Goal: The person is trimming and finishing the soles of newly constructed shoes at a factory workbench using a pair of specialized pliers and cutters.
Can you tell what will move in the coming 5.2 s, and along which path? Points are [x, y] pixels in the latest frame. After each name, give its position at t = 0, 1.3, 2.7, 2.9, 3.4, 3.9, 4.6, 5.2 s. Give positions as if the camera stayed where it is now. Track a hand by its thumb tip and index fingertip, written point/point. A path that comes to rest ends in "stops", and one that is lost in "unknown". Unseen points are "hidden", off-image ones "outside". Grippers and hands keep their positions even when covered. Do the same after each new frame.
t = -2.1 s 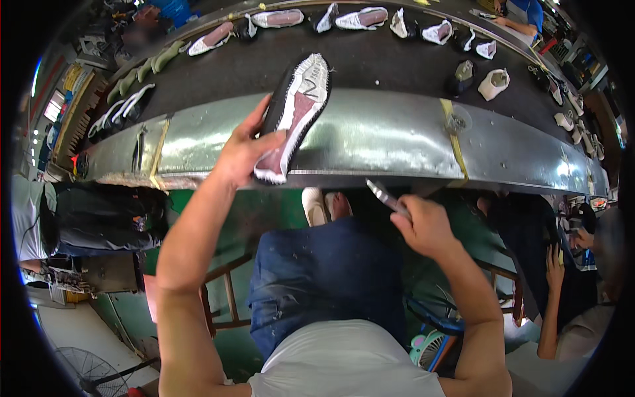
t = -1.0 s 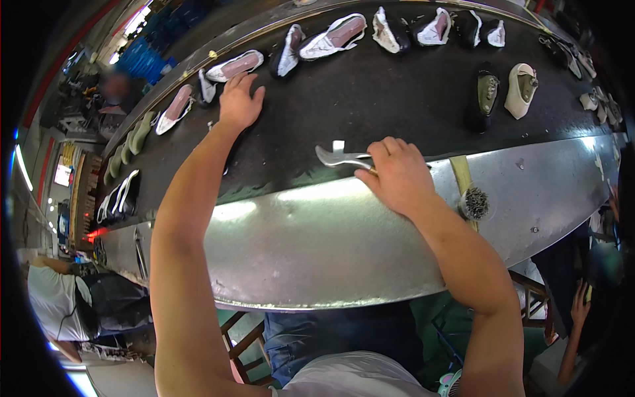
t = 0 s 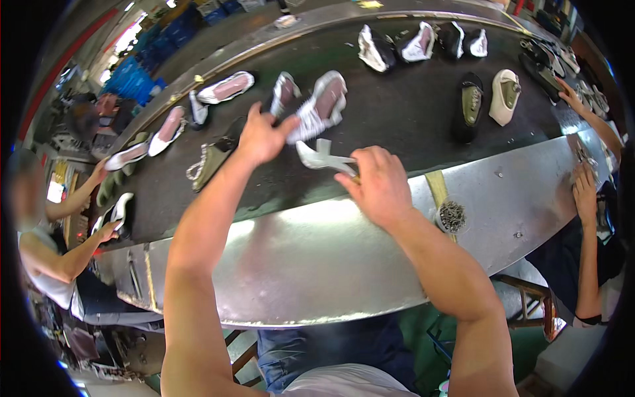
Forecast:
metal lasting pliers: [332, 162] [388, 366] [348, 368] [345, 361] [358, 370] [369, 353] [370, 351] [358, 377]
black shoe with white lining: [319, 106] [312, 373] [333, 370] [333, 370] [339, 367] [344, 360] [350, 358] [354, 355]
black shoe with white lining: [283, 96] [215, 284] stops
left hand: [298, 120]/[274, 123] [304, 372]/[278, 333] [318, 358]/[316, 341] [319, 357]/[316, 340] [331, 351]/[328, 335] [334, 353]/[338, 345] [348, 377]/[331, 356] [350, 380]/[335, 355]
right hand: [343, 179]/[357, 159] [381, 376]/[380, 364] [347, 381]/[353, 377] [347, 372]/[353, 366] [361, 381]/[368, 378] [357, 372]/[375, 362] [370, 370]/[378, 359] [377, 380]/[370, 367]

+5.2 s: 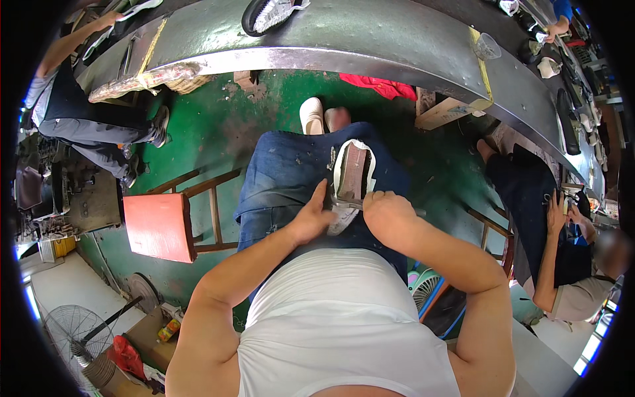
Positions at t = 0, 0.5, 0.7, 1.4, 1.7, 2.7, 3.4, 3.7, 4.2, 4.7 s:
metal lasting pliers: [355, 204] [357, 207] [367, 188] [360, 164] [361, 172] [400, 185] [362, 195] [350, 197] [356, 197] [370, 179]
black shoe with white lining: [350, 184] [341, 179] [346, 177] [341, 182] [343, 182] [333, 184] [342, 185] stops
left hand: [340, 213]/[327, 181] [318, 179]/[318, 174] [331, 186]/[323, 166] [337, 195]/[344, 173] [334, 202]/[327, 177] [356, 154]/[345, 141] [322, 181]/[326, 175] [326, 177]/[323, 162] [330, 185]/[325, 159] [333, 184]/[338, 161]
right hand: [377, 214]/[373, 194] [370, 224]/[373, 213] [379, 207]/[380, 187] [362, 172]/[373, 174] [365, 183]/[377, 186] [393, 205]/[389, 202] [372, 216]/[379, 209] [352, 213]/[360, 212] [357, 212]/[358, 214] [369, 197]/[374, 207]

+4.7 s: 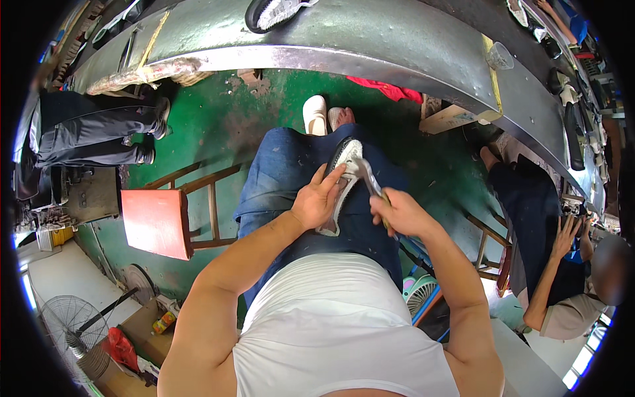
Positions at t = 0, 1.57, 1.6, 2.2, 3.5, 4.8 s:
metal lasting pliers: [372, 185] [431, 77] [435, 62] [442, 45] [451, 40] [353, 175]
black shoe with white lining: [339, 187] [339, 180] [338, 178] outside outside outside
black shoe with white lining: [278, 11] [278, 11] [278, 11] hidden [321, 170] [329, 188]
left hand: [334, 187]/[340, 164] [346, 156]/[345, 153] [345, 150]/[347, 147] outside [325, 147]/[312, 98] [324, 152]/[327, 134]
right hand: [370, 203]/[375, 213] [427, 103]/[441, 93] [436, 85]/[451, 76] [449, 59]/[463, 55] [456, 60]/[467, 49] [349, 184]/[356, 186]

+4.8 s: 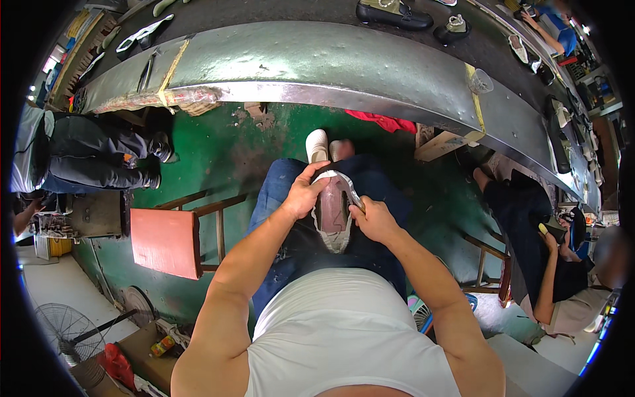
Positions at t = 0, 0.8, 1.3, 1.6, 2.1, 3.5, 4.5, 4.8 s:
metal lasting pliers: [354, 198] [365, 229] [380, 191] [375, 175] [383, 199] [368, 224] [367, 207] [363, 216]
black shoe with white lining: [333, 210] [336, 203] [343, 219] [341, 215] [348, 214] [357, 209] [354, 213] [351, 215]
left hand: [328, 178]/[330, 162] [338, 188]/[328, 160] [347, 247]/[347, 198] [346, 198]/[342, 181] [337, 230]/[346, 203] [343, 218]/[341, 197] [336, 227]/[329, 209] [334, 227]/[330, 208]
right hand: [351, 206]/[358, 208] [374, 241]/[373, 234] [361, 213]/[362, 196] [366, 185]/[365, 190] [375, 219]/[382, 216] [381, 238]/[385, 232] [369, 221]/[375, 225] [365, 225]/[374, 230]

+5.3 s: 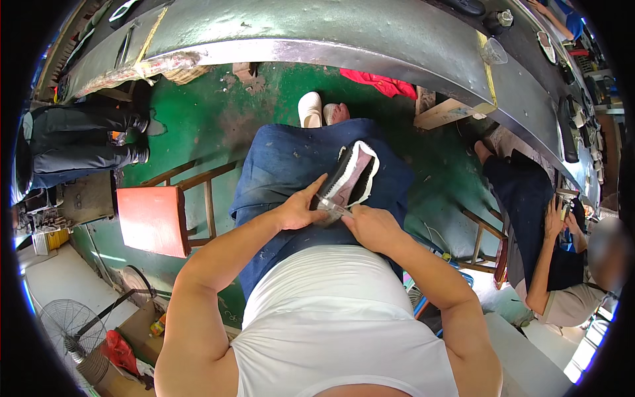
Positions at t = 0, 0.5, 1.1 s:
metal lasting pliers: [338, 209] [399, 184] [383, 200]
black shoe with white lining: [347, 181] [337, 158] [344, 185]
left hand: [329, 212]/[325, 175] [327, 164]/[312, 124] [331, 156]/[347, 164]
right hand: [345, 216]/[356, 213] [389, 219]/[384, 202] [390, 226]/[389, 223]

